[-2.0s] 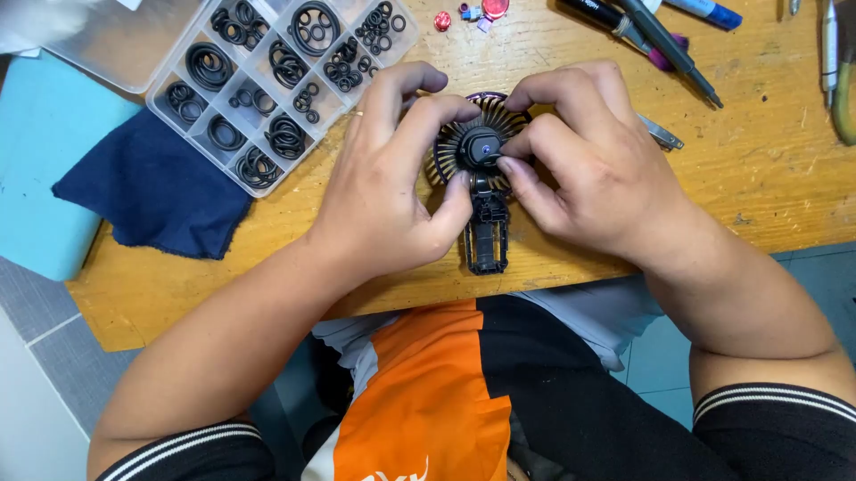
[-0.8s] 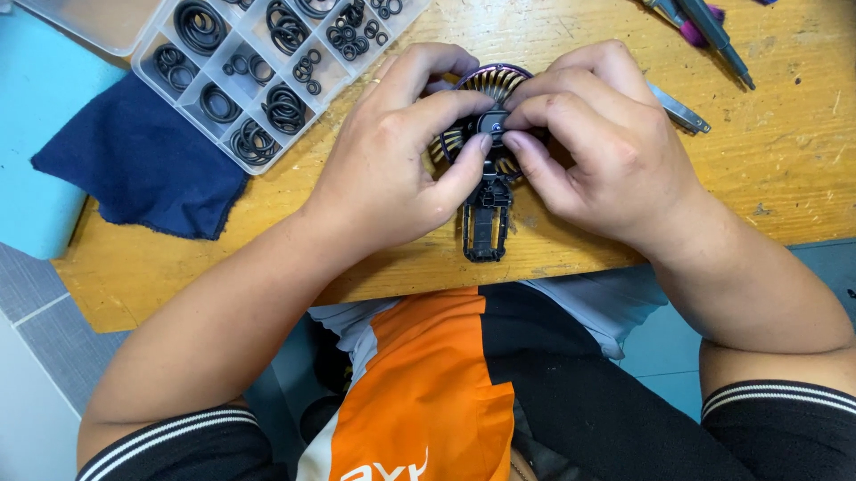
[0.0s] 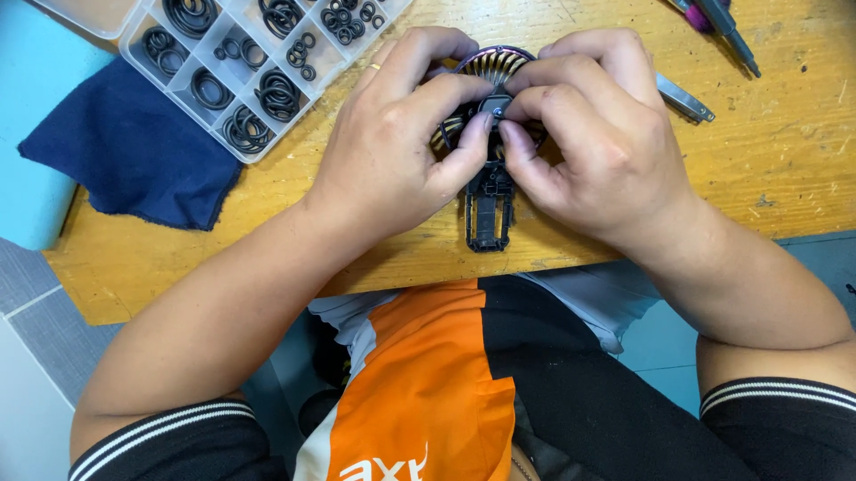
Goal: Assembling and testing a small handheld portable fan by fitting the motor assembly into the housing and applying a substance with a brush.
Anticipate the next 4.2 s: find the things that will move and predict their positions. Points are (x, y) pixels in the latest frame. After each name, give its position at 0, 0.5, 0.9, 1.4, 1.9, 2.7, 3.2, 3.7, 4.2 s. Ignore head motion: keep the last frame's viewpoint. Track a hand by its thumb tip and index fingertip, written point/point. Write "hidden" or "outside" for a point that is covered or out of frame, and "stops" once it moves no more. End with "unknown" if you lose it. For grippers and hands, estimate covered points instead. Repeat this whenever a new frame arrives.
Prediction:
right hand: (502, 111)/(521, 112) (517, 114)/(535, 106) (520, 116)/(536, 110) (522, 109)/(540, 107) (517, 113)/(534, 106) (521, 108)/(521, 99) (528, 101)/(528, 92) (529, 98)/(529, 93) (527, 108)/(512, 106)

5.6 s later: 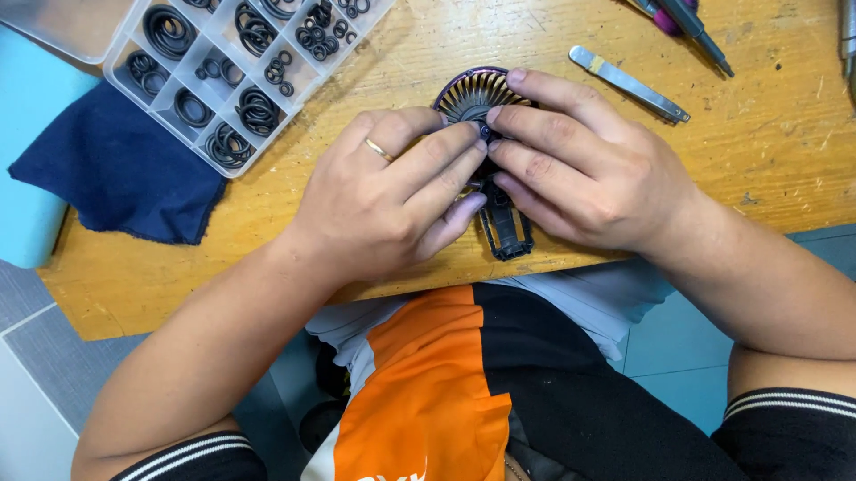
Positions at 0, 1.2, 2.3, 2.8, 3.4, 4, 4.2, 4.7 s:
black handheld fan housing: (487, 142) (485, 131) (485, 128) (488, 120) (487, 125) (486, 126) stops
left hand: (487, 193)/(481, 143) (489, 197)/(484, 147) (463, 169)/(472, 119) (456, 169)/(474, 115) (457, 166)/(472, 103) (457, 160)/(473, 93) (448, 157)/(472, 90) (483, 136)/(490, 68)
right hand: (495, 169)/(489, 144) (497, 171)/(495, 137) (511, 136)/(505, 109) (506, 146)/(499, 104) (508, 137)/(507, 101) (510, 134)/(503, 89) (506, 137)/(496, 71) (492, 150)/(519, 98)

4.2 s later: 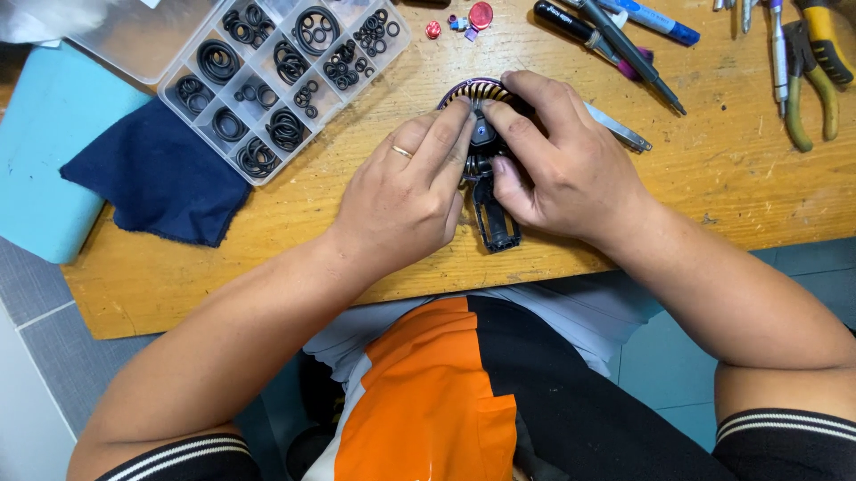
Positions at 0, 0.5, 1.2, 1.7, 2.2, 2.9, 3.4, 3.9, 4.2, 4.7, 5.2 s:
black handheld fan housing: (480, 144) (481, 149) (488, 153) (487, 153) (480, 153) (486, 162) (479, 152) (483, 153) (480, 153) (471, 151) (472, 154)
left hand: (449, 171)/(470, 115) (479, 153)/(486, 96) (463, 152)/(460, 131) (479, 160)/(461, 130) (469, 154)/(448, 141) (441, 132)/(454, 138) (481, 163)/(444, 127) (457, 143)/(449, 139) (451, 143)/(451, 137) (441, 137)/(449, 138) (443, 119)/(451, 117)
right hand: (499, 155)/(490, 100) (487, 165)/(510, 122) (479, 177)/(508, 126) (481, 177)/(508, 128) (479, 177)/(505, 127) (525, 159)/(502, 126) (508, 159)/(503, 120) stops

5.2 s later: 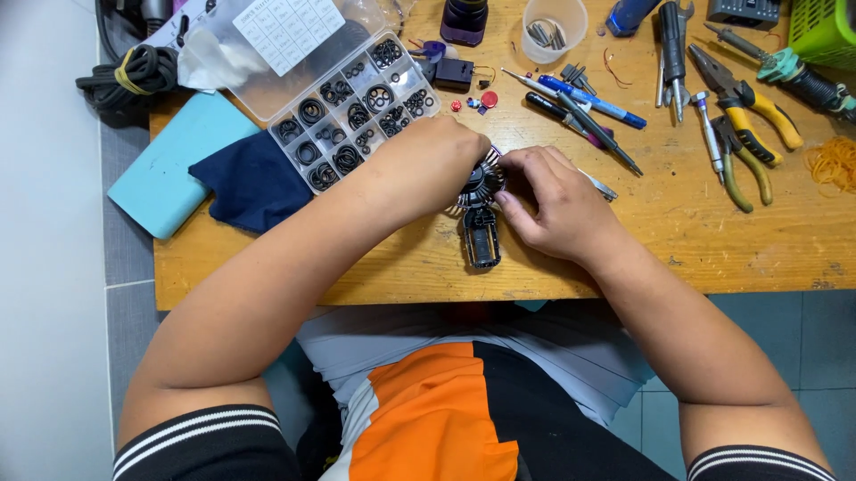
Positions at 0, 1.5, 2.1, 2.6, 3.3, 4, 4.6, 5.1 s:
black handheld fan housing: (479, 190) (486, 187) (480, 189) (504, 173) (536, 189) stops
left hand: (459, 163)/(465, 163) (477, 174)/(465, 180) (456, 180)/(457, 178) (491, 180)/(503, 136) (522, 197)/(530, 169) (533, 196)/(537, 137) (522, 190)/(520, 169) (527, 190)/(529, 171)
right hand: (502, 195)/(501, 164) (499, 195)/(496, 163) (497, 198)/(495, 165) (539, 188)/(532, 114) (548, 223)/(524, 134) (556, 205)/(528, 122) (531, 226)/(533, 127) (528, 226)/(536, 129)

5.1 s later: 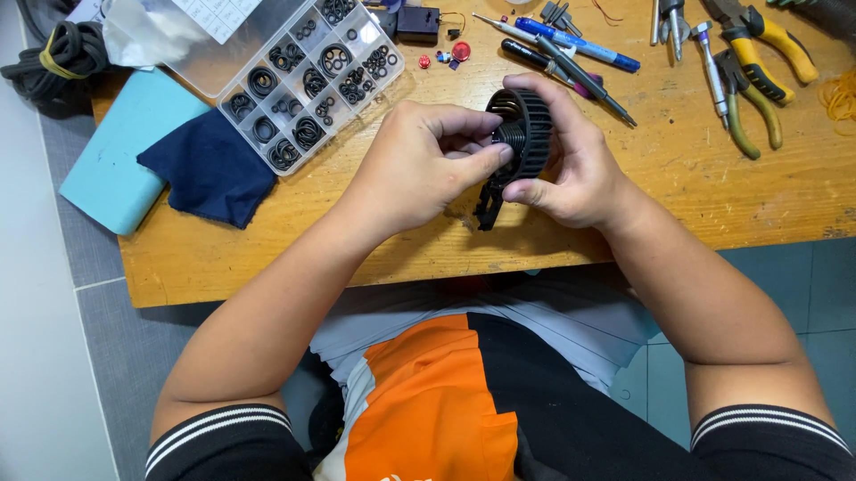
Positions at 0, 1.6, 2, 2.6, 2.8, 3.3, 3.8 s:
clear plastic O-ring organizer box: (310, 80) hidden (313, 82) (328, 82) stops
right hand: (508, 194)/(511, 83) (516, 169)/(494, 78) (526, 172)/(517, 70) (526, 169)/(521, 69) (520, 173)/(518, 71) (517, 177)/(517, 73) (519, 184)/(519, 73)

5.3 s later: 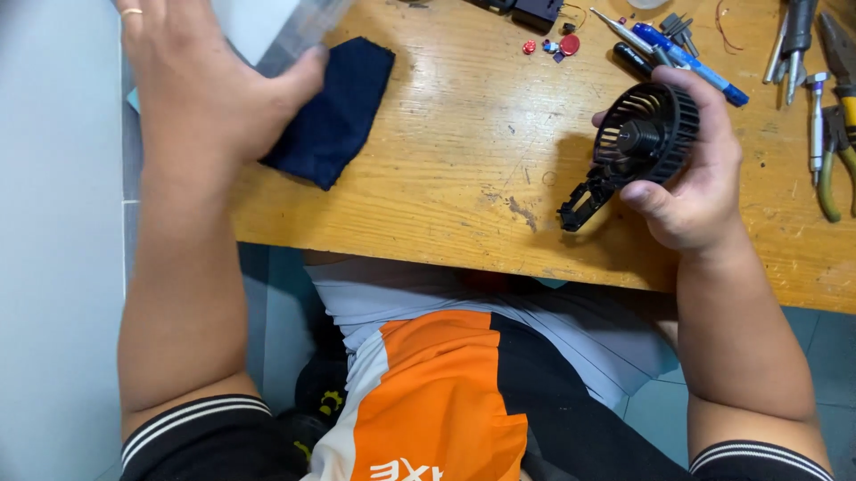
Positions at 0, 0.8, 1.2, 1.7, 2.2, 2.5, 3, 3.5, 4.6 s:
black handheld fan housing: (637, 147) (636, 142) (642, 139) (639, 137) (659, 130) (635, 134) (537, 113) (548, 110) (554, 122)
clear plastic O-ring organizer box: (261, 29) (241, 54) (247, 52) (231, 19) outside outside stops
black-handled brush with pink bristles: (634, 60) (634, 60) (634, 60) (634, 60) (634, 60) (634, 60) (634, 60) (640, 54) (645, 82)
left hand: (319, 45)/outside (293, 97)/(239, 12) (289, 90)/(245, 11) (247, 71)/outside unknown
right hand: (626, 193)/(657, 77) (626, 190)/(660, 76) (635, 186)/(665, 72) (632, 181)/(666, 70) (694, 147)/(689, 46) (692, 105)/(657, 56) (708, 94)/(707, 80) (634, 82)/(666, 83) (621, 97)/(631, 80)

